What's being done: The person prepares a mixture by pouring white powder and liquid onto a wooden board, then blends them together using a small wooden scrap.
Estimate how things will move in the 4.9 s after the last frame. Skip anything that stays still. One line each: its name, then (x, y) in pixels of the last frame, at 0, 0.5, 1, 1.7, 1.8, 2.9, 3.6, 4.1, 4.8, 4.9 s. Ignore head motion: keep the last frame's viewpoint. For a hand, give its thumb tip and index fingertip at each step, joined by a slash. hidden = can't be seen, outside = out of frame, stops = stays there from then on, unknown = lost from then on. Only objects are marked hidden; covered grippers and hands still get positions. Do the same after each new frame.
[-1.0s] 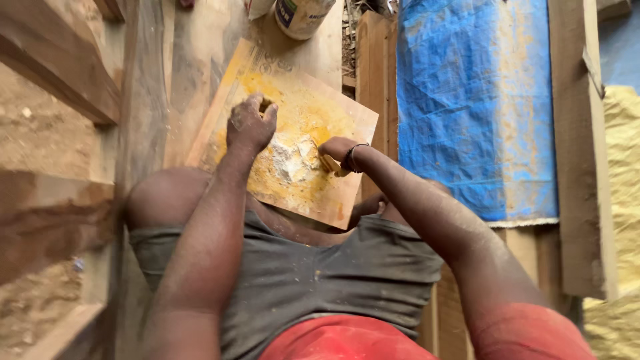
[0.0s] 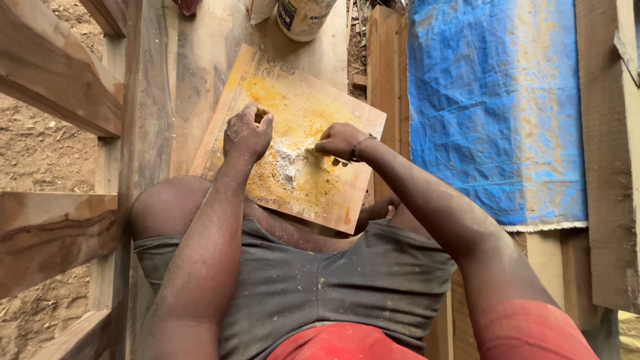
small wooden mixing scrap: (314, 150) (325, 154) (319, 158) (319, 153) (309, 130) (302, 149) (314, 152) (327, 175) (312, 150) (301, 139)
right hand: (317, 147)/(320, 154) (330, 172)/(325, 152) (324, 165)/(327, 161) (328, 157)/(330, 154) (315, 136)/(318, 135) (319, 168)/(309, 152) (324, 170)/(319, 162) (332, 187)/(336, 182) (315, 152)/(316, 153) (303, 143)/(306, 143)

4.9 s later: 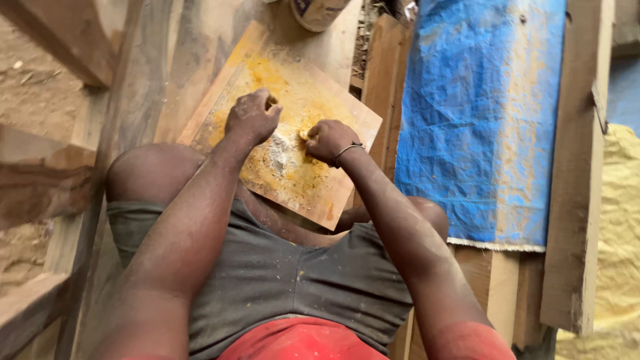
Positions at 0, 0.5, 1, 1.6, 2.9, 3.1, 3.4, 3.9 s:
small wooden mixing scrap: (305, 135) (291, 140) (318, 147) (320, 156) (331, 165) (331, 164) (323, 154) (334, 178)
right hand: (306, 140)/(308, 140) (290, 141)/(296, 141) (333, 169)/(328, 162) (337, 171)/(333, 167) (330, 172)/(338, 174) (328, 173)/(337, 177) (322, 169)/(323, 162) (339, 184)/(341, 182)

